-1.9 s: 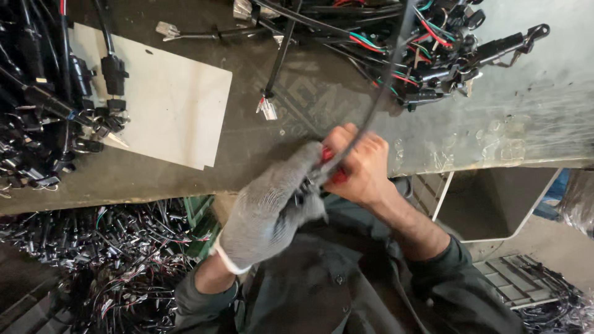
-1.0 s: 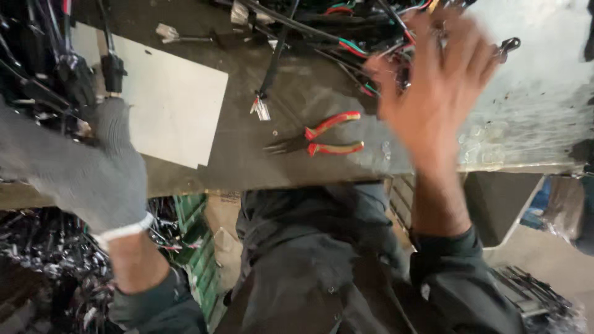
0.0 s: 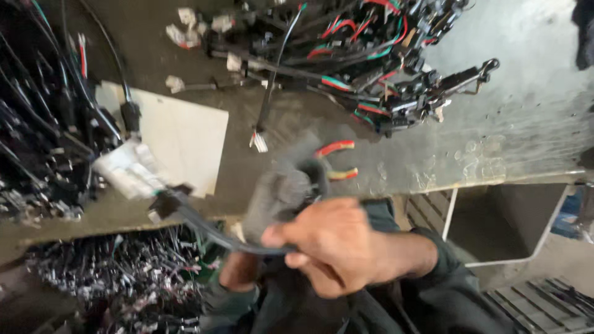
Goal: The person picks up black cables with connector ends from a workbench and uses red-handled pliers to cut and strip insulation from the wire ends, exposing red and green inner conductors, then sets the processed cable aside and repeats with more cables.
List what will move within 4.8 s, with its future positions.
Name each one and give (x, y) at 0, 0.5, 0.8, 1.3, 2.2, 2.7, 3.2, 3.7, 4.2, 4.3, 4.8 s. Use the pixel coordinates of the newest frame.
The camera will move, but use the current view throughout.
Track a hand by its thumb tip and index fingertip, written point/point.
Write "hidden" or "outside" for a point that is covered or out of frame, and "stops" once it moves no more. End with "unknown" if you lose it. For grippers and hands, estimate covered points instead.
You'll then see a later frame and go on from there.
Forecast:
red-handled pliers: (329, 160) (329, 160) (329, 160) (329, 160) (329, 160) (329, 160) (329, 160) (329, 160) (373, 145) (332, 168) (318, 174)
black cable with connector: (251, 248) (325, 187) (401, 223) (235, 161) (190, 194) (203, 158) (265, 204) (247, 96) (315, 102) (322, 99) (331, 101)
left hand: (281, 179)/(292, 168) (323, 209)/(329, 184) (372, 246)/(374, 226) (294, 174)/(294, 160) (315, 185)/(299, 161) (319, 190)/(304, 158) (317, 225)/(321, 193) (283, 168)/(288, 146) (289, 192)/(302, 170) (285, 197)/(298, 166) (300, 214)/(290, 155)
right hand: (282, 247)/(266, 228) (347, 221)/(338, 196) (570, 196)/(517, 204) (317, 182)/(310, 167) (324, 181)/(317, 156) (321, 181)/(313, 178) (320, 214)/(303, 208) (299, 199)/(317, 147) (338, 166)/(338, 148) (323, 173)/(323, 153) (302, 178)/(320, 162)

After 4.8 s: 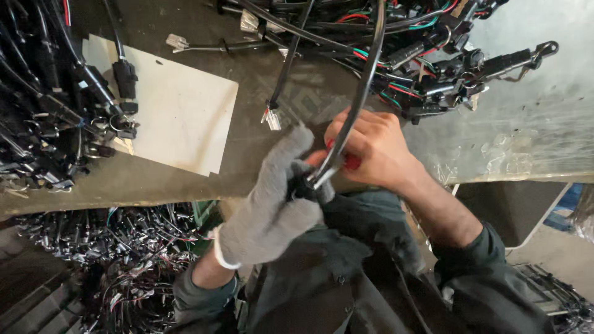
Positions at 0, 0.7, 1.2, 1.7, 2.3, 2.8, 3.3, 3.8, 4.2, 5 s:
red-handled pliers: (340, 161) (331, 162) (317, 158) (313, 153) (339, 133) stops
black cable with connector: (366, 79) (349, 74) (375, 135) (317, 54) (108, 22) stops
black cable with connector: hidden hidden hidden hidden (420, 30) (296, 176) (246, 166) (409, 212) (278, 83) (202, 122)
left hand: (312, 201)/(303, 135) (302, 173)/(289, 148) (327, 220)/(322, 160) (285, 166)/(253, 124) (321, 163)/(300, 108) (289, 172)/(299, 149) (268, 189)/(280, 170) (380, 235)/(382, 227) (287, 158)/(301, 136) (327, 172)/(315, 144)
right hand: (313, 158)/(334, 143) (331, 168)/(338, 153) (297, 169)/(321, 155) (309, 166)/(321, 134) (406, 63)/(409, 63) (308, 209)/(294, 208) (311, 184)/(313, 160) outside/(520, 206) (307, 145)/(292, 103) (333, 164)/(325, 139)

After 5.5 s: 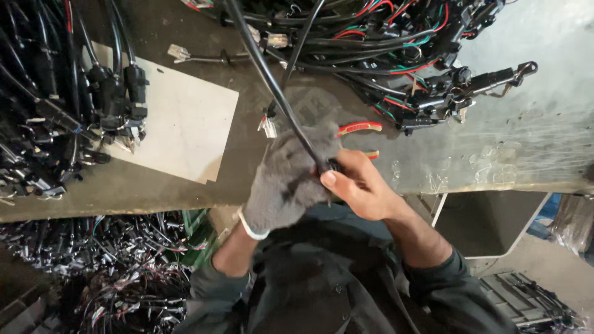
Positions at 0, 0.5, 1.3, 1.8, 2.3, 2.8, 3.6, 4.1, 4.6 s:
red-handled pliers: (354, 132) (354, 132) (390, 149) (333, 166) (328, 172) (327, 172) (321, 147) (337, 140) (337, 140)
black cable with connector: (269, 79) (257, 130) (405, 111) (390, 118) (357, 91) (366, 101) (167, 161) hidden hidden
left hand: (327, 185)/(326, 145) (319, 198)/(324, 193) (310, 185)/(321, 163) (309, 209)/(305, 145) (309, 188)/(288, 155) (309, 194)/(298, 143) (188, 168)/(147, 129) (309, 150)/(301, 112) (342, 152)/(330, 106)
right hand: (324, 174)/(310, 163) (320, 202)/(304, 188) (360, 164)/(347, 137) (310, 166)/(332, 151) (330, 173)/(339, 160) (311, 169)/(332, 161) (303, 175)/(321, 127) unknown

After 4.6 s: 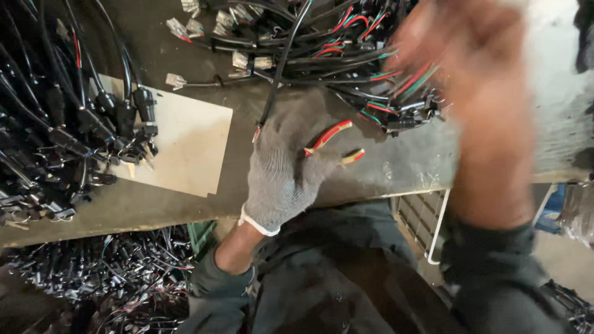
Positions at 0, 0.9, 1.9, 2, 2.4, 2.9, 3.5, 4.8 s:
black cable with connector: (418, 79) (249, 178) (344, 119) (291, 100) (237, 214) (226, 228) (219, 153) (252, 170)
left hand: (335, 157)/(320, 115) (260, 188)/(277, 182) (290, 180)/(312, 169) (285, 175)/(303, 150) (306, 189)/(296, 177) (318, 180)/(310, 172) (311, 182)/(296, 160) (307, 196)/(309, 187)
right hand: (393, 49)/(383, 55) (295, 196)/(304, 180) (417, 97)/(398, 105) (344, 147)/(327, 129) (327, 175)/(319, 154) (319, 173)/(316, 151) (314, 176)/(313, 152) (314, 207)/(295, 211)

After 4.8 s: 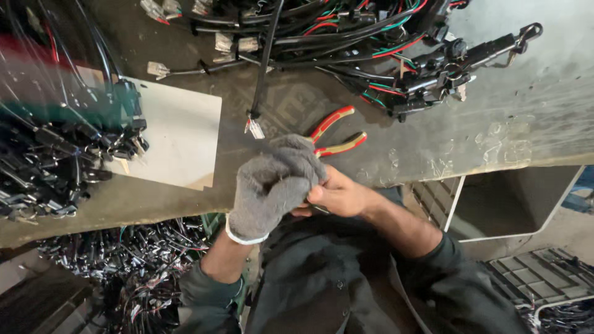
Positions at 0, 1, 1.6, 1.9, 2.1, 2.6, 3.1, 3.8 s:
red-handled pliers: (323, 139) (323, 139) (323, 139) (326, 149) (331, 134) (319, 175) (320, 173) (324, 184)
black cable with connector: (251, 160) (406, 85) (328, 88) (293, 80) (302, 82) (341, 91) (307, 89) (347, 86)
left hand: (306, 187)/(308, 177) (322, 181)/(315, 144) (289, 166)/(302, 157) (275, 165)/(286, 155) (265, 177)/(286, 158) (285, 189)/(281, 149) (310, 201)/(276, 153) (298, 186)/(284, 159)
right hand: (317, 195)/(299, 198) (347, 153)/(333, 148) (316, 150)/(325, 103) (332, 174)/(331, 129) (334, 168)/(343, 129) (301, 170)/(316, 150) (315, 172)/(314, 154) (323, 186)/(329, 168)

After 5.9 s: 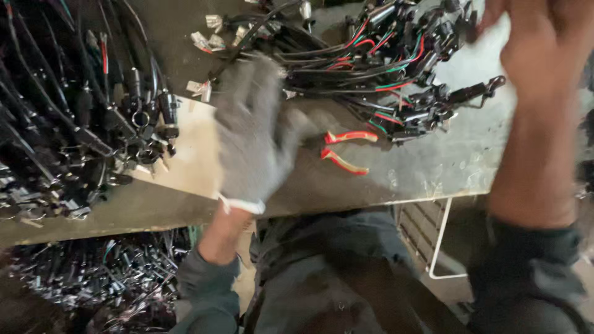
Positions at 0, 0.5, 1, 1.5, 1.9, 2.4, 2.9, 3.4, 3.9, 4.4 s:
black cable with connector: hidden (317, 200) (265, 159) (394, 221) (345, 154) (199, 157) (213, 148) (253, 123) (251, 151) (277, 106)
left hand: (301, 120)/(273, 67) (309, 183)/(318, 172) (288, 177)/(294, 151) (392, 251)/(375, 212) (299, 195)/(325, 193) (308, 187)/(295, 170) (316, 197)/(299, 174) (310, 187)/(304, 163) (321, 218)/(324, 184) (304, 178)/(310, 152)
right hand: outside (341, 211)/(324, 206) (318, 187)/(324, 164) (585, 181)/(481, 214) (489, 37)/(429, 57) (319, 188)/(316, 165) (319, 190)/(313, 168) (317, 182)/(313, 175) (317, 208)/(313, 205) (314, 183)/(317, 152)

